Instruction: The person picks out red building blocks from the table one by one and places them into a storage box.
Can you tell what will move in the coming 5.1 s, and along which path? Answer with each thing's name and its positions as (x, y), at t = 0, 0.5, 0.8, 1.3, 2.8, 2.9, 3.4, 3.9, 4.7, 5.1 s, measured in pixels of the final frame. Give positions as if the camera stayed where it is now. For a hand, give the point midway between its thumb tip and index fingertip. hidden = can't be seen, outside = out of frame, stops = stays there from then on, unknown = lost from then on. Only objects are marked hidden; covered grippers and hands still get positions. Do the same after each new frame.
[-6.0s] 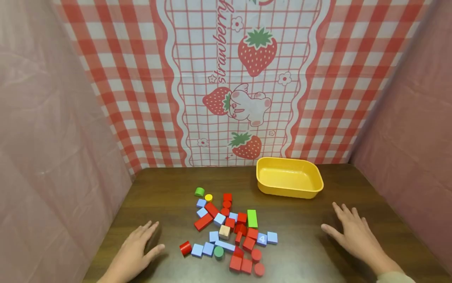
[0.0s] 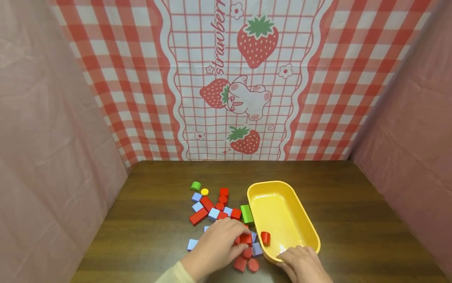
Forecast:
red cube block: (245, 238) (268, 223) (267, 220) (266, 222) (262, 222) stops
red cylinder block: (247, 253) (247, 253) (247, 253) (247, 253) hidden hidden (259, 217) (262, 209) stops
left hand: (253, 239) (275, 222) (275, 219) (272, 220) (252, 265) (251, 267) (269, 218) (269, 207) (248, 272) (247, 273)

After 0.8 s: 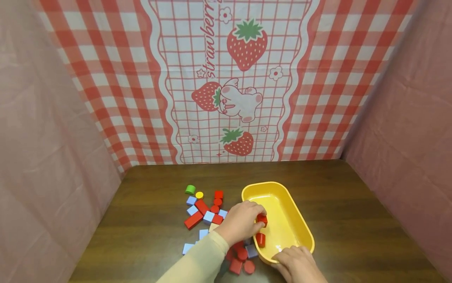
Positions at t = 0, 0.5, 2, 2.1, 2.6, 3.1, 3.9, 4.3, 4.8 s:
red cylinder block: (242, 254) (242, 254) hidden hidden (252, 218) (257, 210) stops
red cube block: (236, 267) (236, 267) (236, 267) (236, 267) (236, 267) (236, 267) (235, 270) (236, 270) (249, 228)
left hand: (269, 219) (266, 221) (247, 267) (246, 268) (263, 218) (263, 208) (243, 274) (242, 275) (254, 232)

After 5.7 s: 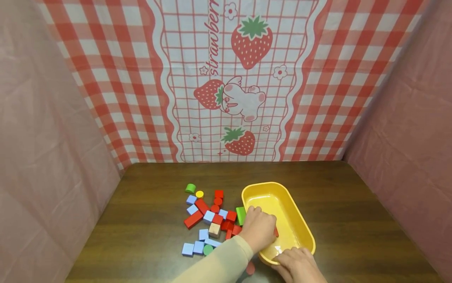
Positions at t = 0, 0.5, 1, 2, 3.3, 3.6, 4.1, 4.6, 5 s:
red cylinder block: (250, 268) (250, 268) (251, 256) (252, 231) (275, 218) stops
red triangular block: (229, 255) (229, 255) (229, 255) (229, 255) (229, 255) (229, 255) (229, 255) (228, 263) (230, 272)
left hand: (277, 232) (262, 235) (259, 273) (261, 232) (280, 221) (271, 215) (232, 249) (232, 271) (236, 281)

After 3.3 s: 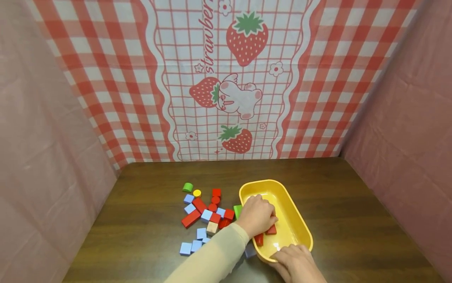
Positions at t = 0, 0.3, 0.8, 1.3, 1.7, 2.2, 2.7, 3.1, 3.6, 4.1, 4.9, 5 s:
red triangular block: hidden (226, 253) (226, 253) (225, 262) (228, 271) (238, 231) (256, 192) (256, 194) (254, 202) (252, 202) stops
left hand: (278, 218) (268, 213) (229, 247) (230, 270) (234, 280) (245, 234) (261, 195) (261, 195) (256, 197) (255, 198) (209, 195) (196, 199)

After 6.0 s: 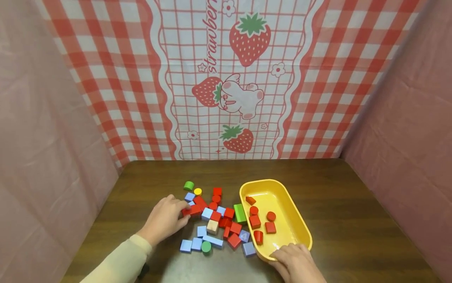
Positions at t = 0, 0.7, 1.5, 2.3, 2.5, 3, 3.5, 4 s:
long red rectangular block: (192, 210) (252, 204) (268, 207) stops
red cube block: (217, 192) (217, 192) (217, 192) hidden hidden hidden (232, 179) (277, 234)
left hand: (195, 212) (252, 207) (267, 211) (252, 193) (236, 185) (227, 192) (239, 180) (281, 232)

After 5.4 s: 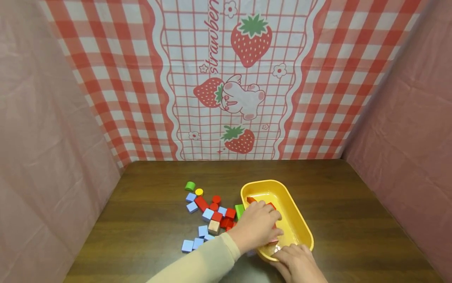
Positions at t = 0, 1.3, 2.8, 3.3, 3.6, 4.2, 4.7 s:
red cylinder block: (216, 200) hidden (262, 202) stops
left hand: (282, 224) (228, 199) (267, 198) (267, 200) (268, 201) (220, 193) (208, 205)

